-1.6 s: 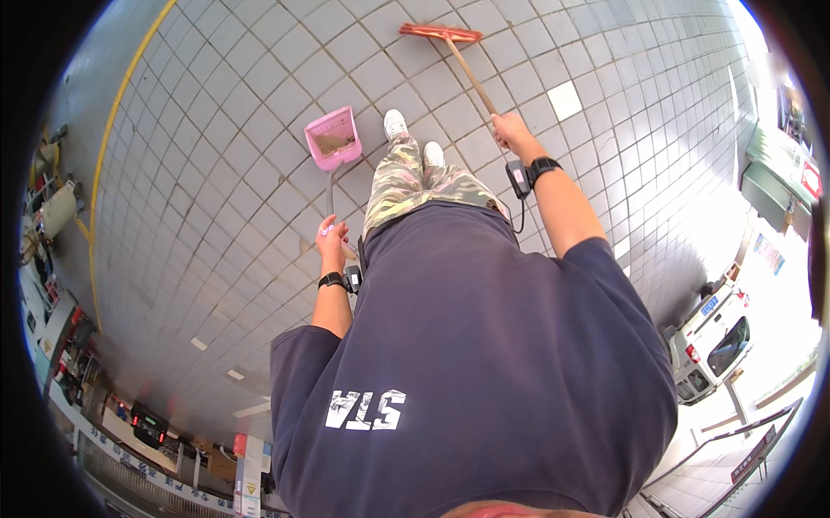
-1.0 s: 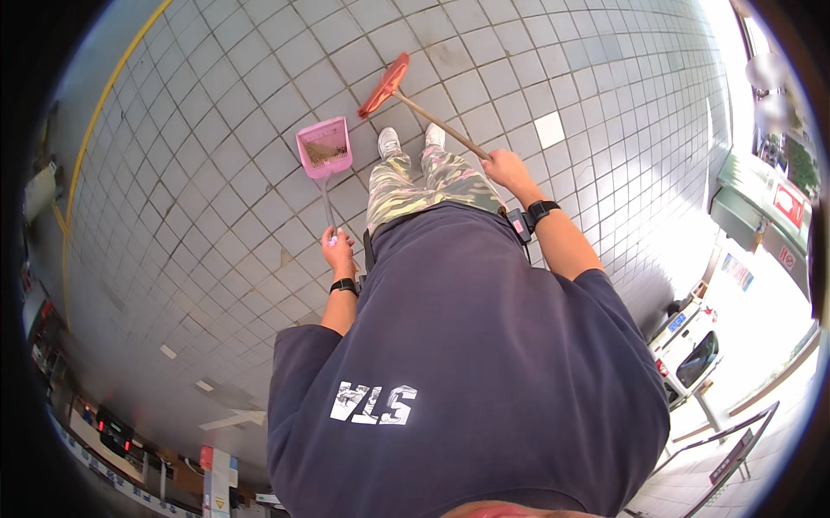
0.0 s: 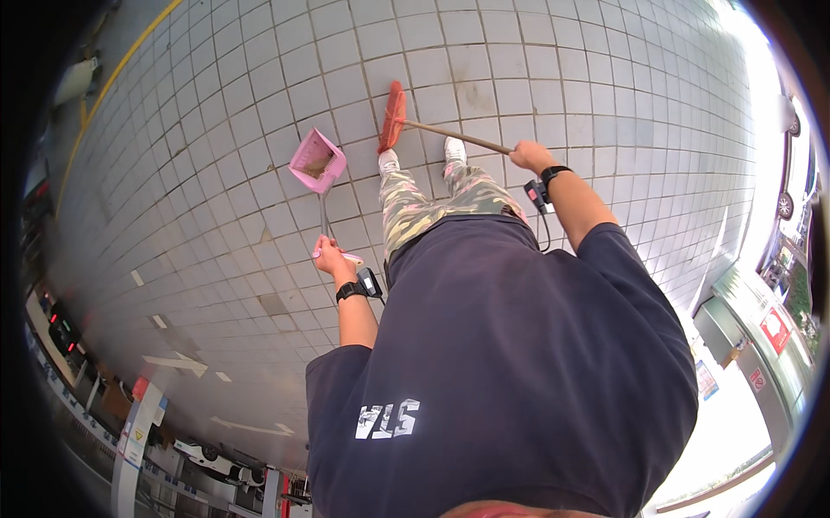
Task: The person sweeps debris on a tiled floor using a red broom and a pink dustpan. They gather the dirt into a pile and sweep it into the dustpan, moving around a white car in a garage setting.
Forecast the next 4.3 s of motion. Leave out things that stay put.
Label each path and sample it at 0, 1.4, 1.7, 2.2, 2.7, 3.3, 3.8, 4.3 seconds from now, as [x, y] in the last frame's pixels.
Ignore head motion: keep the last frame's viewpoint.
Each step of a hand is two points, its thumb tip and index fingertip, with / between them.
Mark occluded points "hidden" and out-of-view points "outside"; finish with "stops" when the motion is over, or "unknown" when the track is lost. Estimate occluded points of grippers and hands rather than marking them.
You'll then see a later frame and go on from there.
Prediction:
red broom with wooden handle: [406, 123] [512, 107] [534, 111] [490, 99] [555, 107] [491, 102] [550, 93] [474, 72]
pink long-handled dustpan: [318, 166] [382, 147] [391, 136] [384, 133] [370, 122] [364, 107] [357, 102] [356, 99]
left hand: [325, 238]/[325, 236] [348, 226]/[347, 223] [355, 215]/[352, 211] [347, 208]/[344, 202] [340, 191]/[337, 187] [335, 178]/[333, 174] [347, 170]/[341, 164] [355, 169]/[349, 165]
right hand: [516, 155]/[520, 154] [578, 191]/[578, 193] [585, 193]/[589, 202] [565, 170]/[567, 170] [613, 176]/[618, 184] [584, 166]/[589, 171] [605, 165]/[612, 174] [571, 159]/[577, 166]

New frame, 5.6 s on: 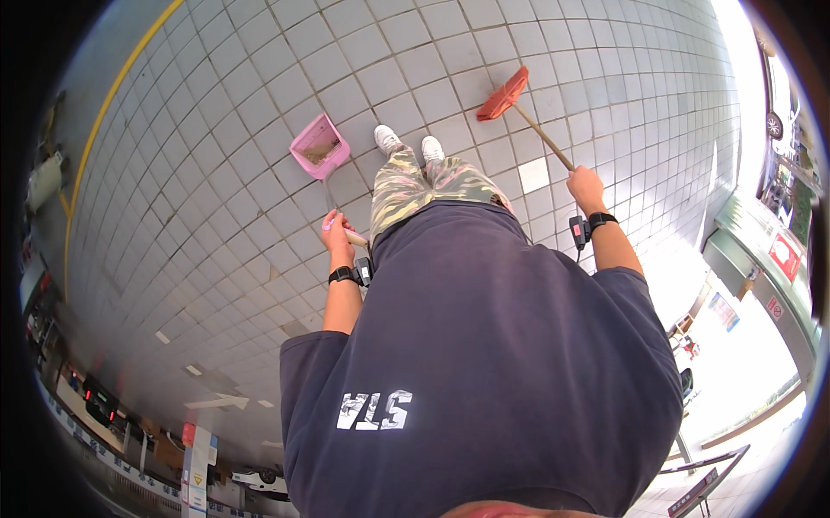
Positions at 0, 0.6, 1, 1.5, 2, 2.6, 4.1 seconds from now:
red broom with wooden handle: [515, 106] [416, 71] [406, 57] [514, 82] [473, 22] [537, 88] [509, 107]
pink long-handled dustpan: [320, 152] [324, 150] [340, 141] [356, 123] [373, 107] [403, 86] [402, 128]
left hand: [341, 215]/[336, 210] [339, 216]/[334, 211] [341, 224]/[335, 219] [352, 205]/[347, 201] [356, 195]/[350, 190] [372, 166]/[368, 161] [401, 172]/[410, 170]
right hand: [571, 174]/[578, 179] [516, 136]/[526, 142] [502, 104]/[505, 104] [579, 154]/[584, 162] [546, 94]/[550, 100] [573, 169]/[573, 183] [561, 182]/[564, 190]

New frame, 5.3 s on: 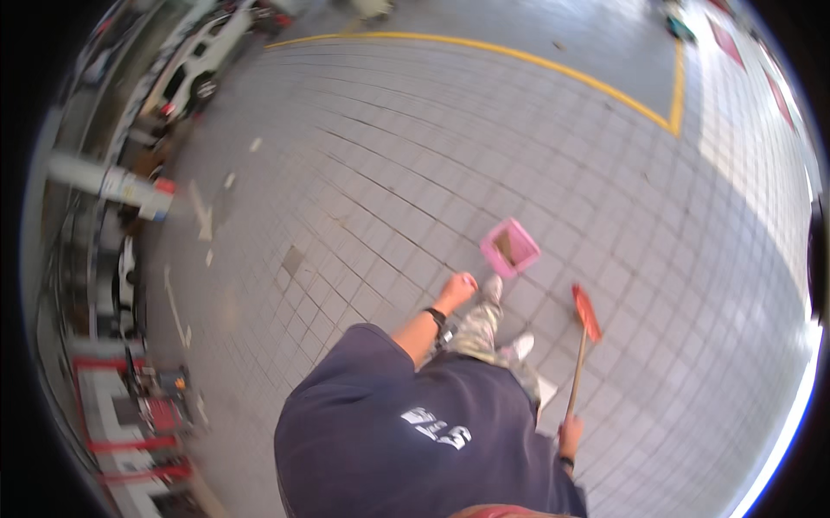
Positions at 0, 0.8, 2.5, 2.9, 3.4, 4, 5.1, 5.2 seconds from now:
red broom with wooden handle: [585, 330] [614, 329] [561, 291] [592, 283] [540, 293] [565, 298] [561, 401] [553, 415]
pink long-handled dustpan: [508, 250] [548, 306] [540, 304] [521, 299] [518, 302] [522, 303] [517, 308] [513, 312]
left hand: [466, 282]/[471, 285] [496, 312]/[499, 308] [491, 327]/[495, 322] [488, 331]/[494, 325] [493, 330]/[497, 326] [493, 332]/[498, 327] [490, 331]/[475, 334] [486, 332]/[470, 334]
right hand: [568, 408]/[563, 418] [582, 397]/[582, 402] [583, 391]/[576, 397] [583, 360]/[586, 365] [583, 382]/[579, 386] [577, 365]/[576, 372] [516, 455]/[511, 458] [512, 462]/[506, 464]

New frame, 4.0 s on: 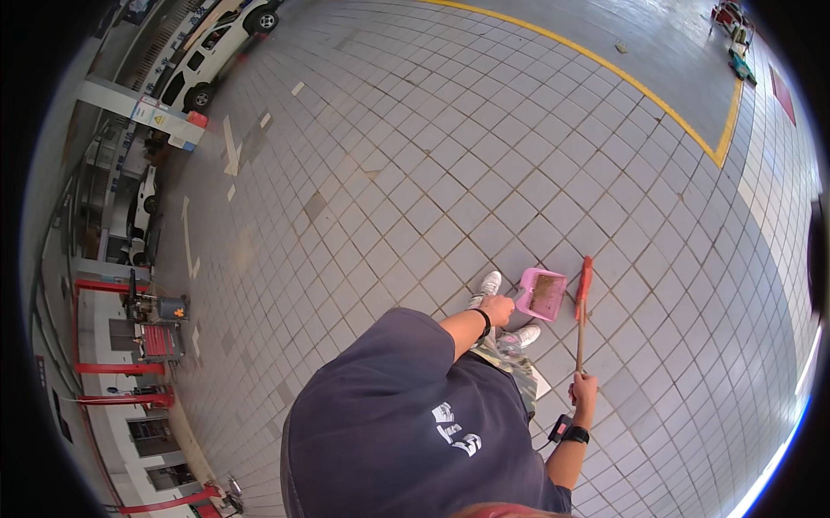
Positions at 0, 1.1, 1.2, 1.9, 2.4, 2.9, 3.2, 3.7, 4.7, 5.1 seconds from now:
red broom with wooden handle: [582, 303] [549, 406] [538, 417] [472, 480] [410, 509] [382, 517] outside outside outside outside
pink long-handled dustpan: [539, 295] [534, 299] [529, 302] [512, 390] [495, 484] outside outside outside outside outside
left hand: [503, 317]/[509, 313] [501, 314]/[485, 313] [497, 314]/[480, 312] [489, 368]/[476, 362] [500, 465]/[495, 456] outside outside outside outside outside
right hand: [576, 373]/[572, 381] [491, 447]/[485, 449] [484, 453]/[478, 454] [441, 487]/[439, 487] [391, 507]/[386, 506] outside outside outside outside outside

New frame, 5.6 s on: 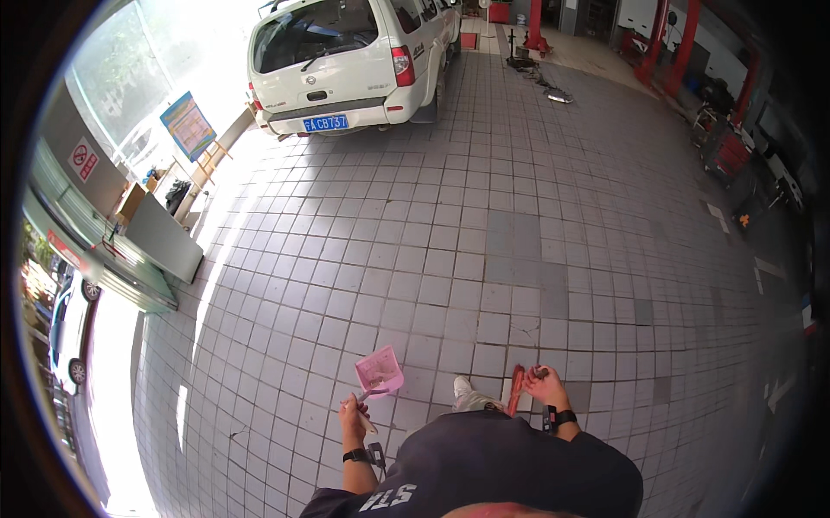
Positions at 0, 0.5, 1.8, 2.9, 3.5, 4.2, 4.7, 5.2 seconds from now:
red broom with wooden handle: [519, 387] [464, 307] [381, 207] [327, 151] [329, 141] [330, 143] stops
pink long-handled dustpan: [379, 374] [344, 318] [295, 227] [272, 188] [299, 179] [315, 192] stops
left hand: [351, 394]/[354, 400] [327, 336]/[330, 344] [285, 244]/[288, 251] [274, 197]/[277, 202] [299, 187]/[303, 191] [329, 197]/[332, 202] [325, 191]/[331, 199] [325, 198]/[332, 203]
right hand: [540, 368]/[538, 368] [482, 292]/[480, 292] [393, 187]/[394, 189] [338, 138]/[338, 139] [332, 134]/[331, 137] stops

